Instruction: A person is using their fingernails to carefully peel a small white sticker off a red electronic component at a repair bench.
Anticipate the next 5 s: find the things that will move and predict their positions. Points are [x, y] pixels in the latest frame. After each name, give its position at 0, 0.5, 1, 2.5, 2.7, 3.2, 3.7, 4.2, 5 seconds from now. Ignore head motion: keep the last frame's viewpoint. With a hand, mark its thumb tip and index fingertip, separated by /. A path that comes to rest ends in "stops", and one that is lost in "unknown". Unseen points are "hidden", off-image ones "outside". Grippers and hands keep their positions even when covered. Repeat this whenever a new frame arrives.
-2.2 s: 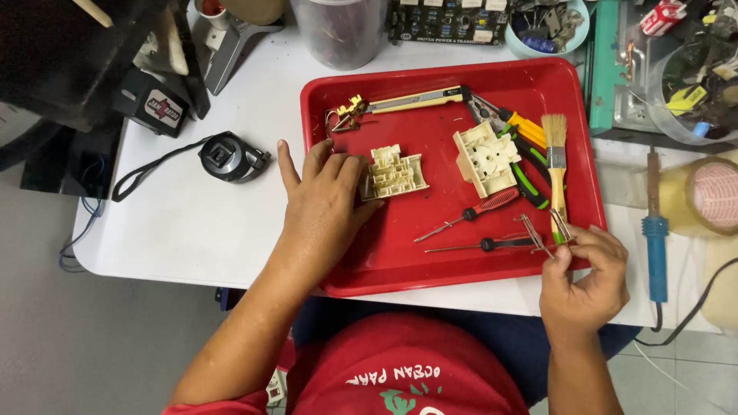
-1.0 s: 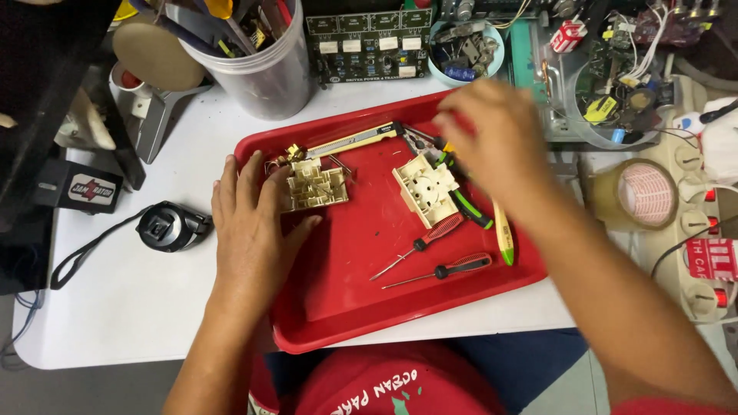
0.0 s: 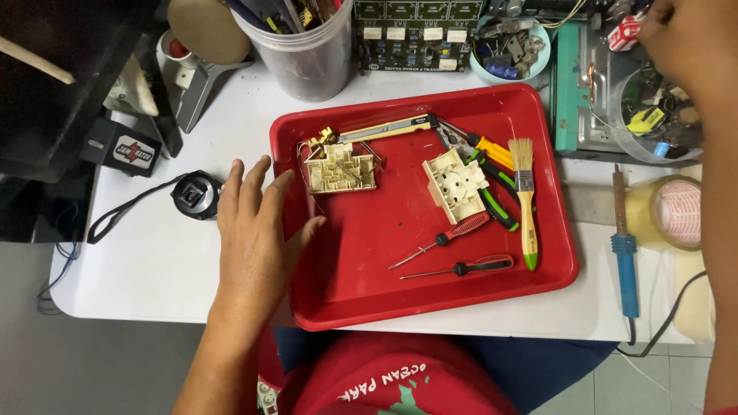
white USB charger plug with red-and-white sticker: [626, 32] [596, 8] [523, 88] [392, 118] [390, 114] [388, 113] [389, 119] [392, 120] [401, 115]
left hand: [319, 219]/[287, 174] [418, 211]/[413, 153] [463, 207]/[447, 135] [422, 138]/[411, 106] [421, 138]/[412, 107] [417, 141]/[410, 112] [420, 147]/[416, 115] [427, 143]/[423, 111] [432, 156]/[427, 99]
right hand: [659, 18]/[661, 34] outside/[679, 26] [554, 79]/[547, 83] [430, 125]/[419, 118] [440, 129]/[437, 107] [441, 142]/[447, 111] [429, 147]/[432, 109] [437, 150]/[439, 116] [443, 146]/[445, 110]

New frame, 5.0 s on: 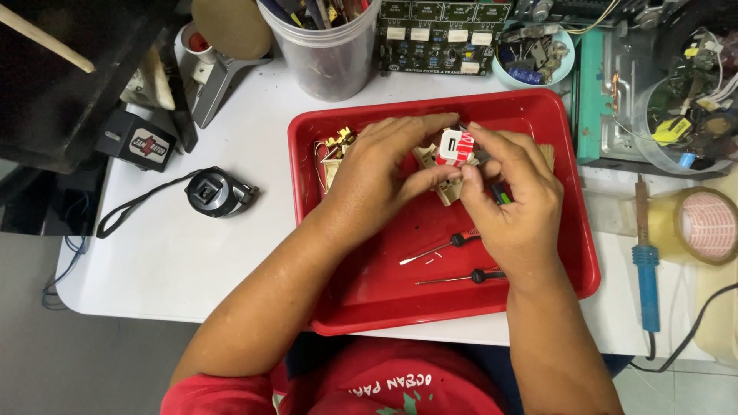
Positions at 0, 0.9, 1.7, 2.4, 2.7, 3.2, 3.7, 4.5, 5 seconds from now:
white USB charger plug with red-and-white sticker: [455, 146] [454, 147] [458, 146] [451, 155] [450, 157] [457, 159] [450, 156] [459, 159] [470, 154]
left hand: [459, 175]/[456, 118] [459, 175]/[455, 122] [448, 157]/[459, 109] [435, 135]/[454, 182] [437, 134]/[453, 183] [438, 141]/[453, 174] [432, 138]/[431, 176] [439, 144]/[451, 132] [456, 175]/[468, 136]
right hand: [469, 165]/[473, 130] [474, 161]/[474, 129] [471, 169]/[475, 125] [460, 172]/[463, 134] [458, 173]/[465, 131] [449, 176]/[467, 150] [442, 180]/[462, 140] [445, 175]/[470, 146] [491, 154]/[478, 145]

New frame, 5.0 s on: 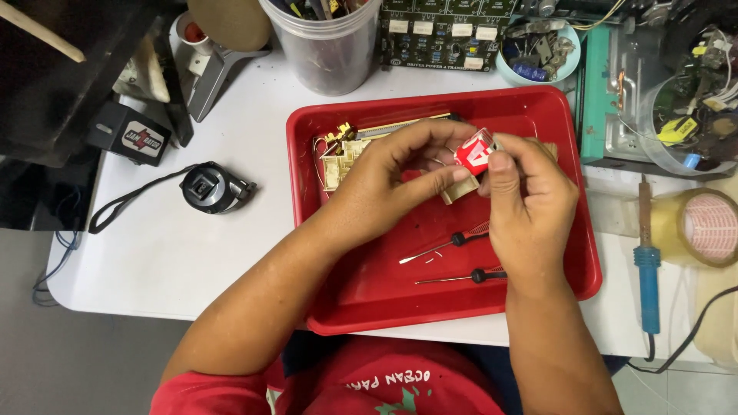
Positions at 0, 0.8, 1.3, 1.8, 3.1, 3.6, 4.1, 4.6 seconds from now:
left hand: [460, 173]/[473, 133] [460, 170]/[471, 129] [449, 166]/[468, 126] [453, 156]/[468, 132] [449, 160]/[473, 125] [449, 162]/[471, 125] [451, 163]/[470, 127] [453, 168]/[472, 123]
right hand: [497, 152]/[483, 142] [505, 147]/[475, 143] [475, 162]/[476, 134] [459, 169]/[470, 142] [461, 158]/[484, 135] [462, 158]/[483, 135] [460, 161]/[483, 135] [471, 160]/[478, 129]

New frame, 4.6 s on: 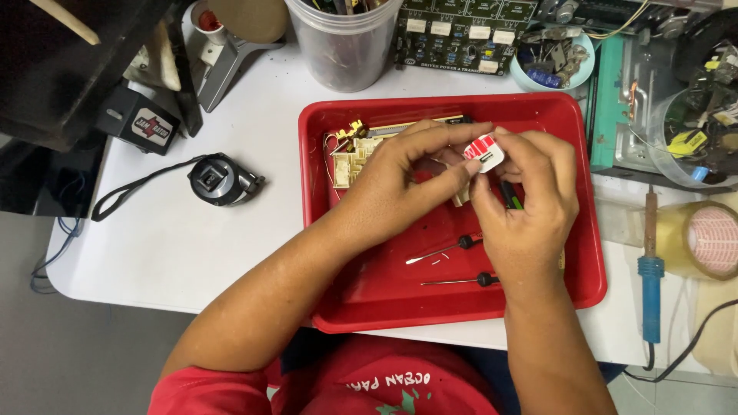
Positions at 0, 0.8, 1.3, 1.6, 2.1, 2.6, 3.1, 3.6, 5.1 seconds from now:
left hand: [470, 170]/[493, 126] [479, 172]/[488, 141] [471, 164]/[490, 113] [471, 166]/[488, 113] [472, 167]/[489, 114] [472, 168]/[487, 115] [467, 162]/[484, 105] [473, 161]/[460, 150] [467, 172]/[463, 152]
right hand: [486, 163]/[496, 132] [480, 166]/[555, 121] [482, 168]/[576, 119] [480, 167]/[554, 123] [483, 166]/[539, 125] [482, 165]/[537, 124] [483, 173]/[500, 130] [508, 166]/[507, 122] [487, 170]/[488, 130]

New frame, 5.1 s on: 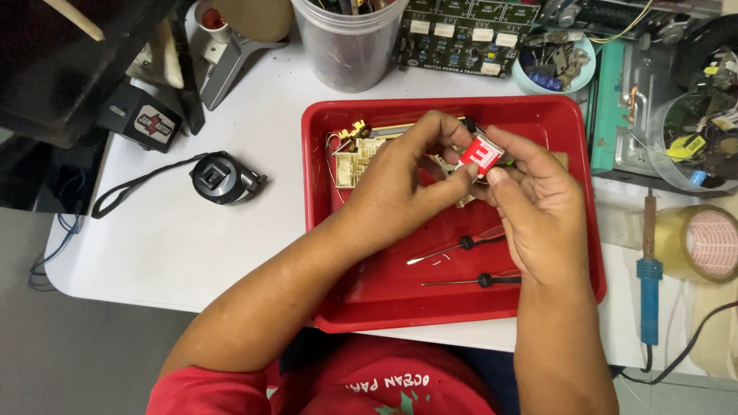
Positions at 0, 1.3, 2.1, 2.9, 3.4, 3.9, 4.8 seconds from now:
white USB charger plug with red-and-white sticker: [482, 153] [493, 155] [498, 151] [494, 153] [495, 155] stops
left hand: [471, 172]/[467, 153] [479, 171]/[483, 150] [482, 169]/[477, 157] [480, 171]/[471, 167] [479, 170]/[469, 168] [477, 167]/[468, 166] [478, 173]/[482, 162]
right hand: [490, 172]/[491, 131] [497, 169]/[505, 136] [505, 164]/[509, 129] [498, 168]/[505, 131] [496, 169]/[503, 132] [494, 170]/[500, 134] [501, 165]/[508, 134]

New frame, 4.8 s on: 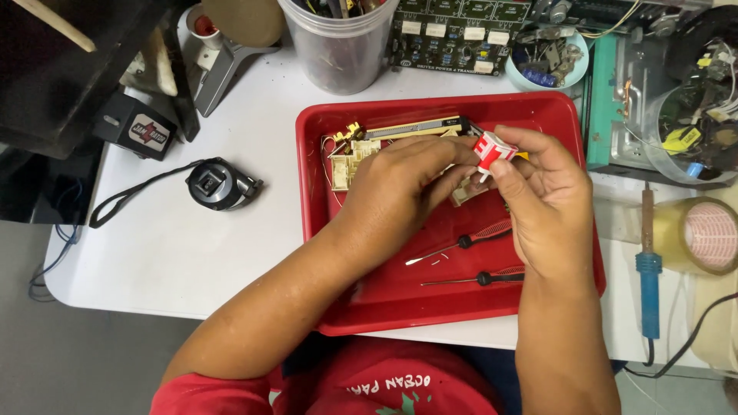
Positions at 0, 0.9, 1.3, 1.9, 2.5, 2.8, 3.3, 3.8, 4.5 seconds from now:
left hand: [471, 172]/[475, 161] [461, 168]/[454, 165] [463, 171]/[458, 161] [468, 171]/[469, 169] [460, 171]/[455, 168] [456, 170]/[453, 166] [468, 170]/[474, 160] [467, 174]/[472, 164] [465, 166]/[454, 172]
right hand: [496, 163]/[501, 132] [479, 167]/[488, 135] [485, 169]/[487, 135] [488, 164]/[496, 131] [478, 168]/[486, 136] [479, 169]/[484, 141] [498, 166]/[498, 135] [491, 165]/[497, 132] [488, 169]/[490, 138]

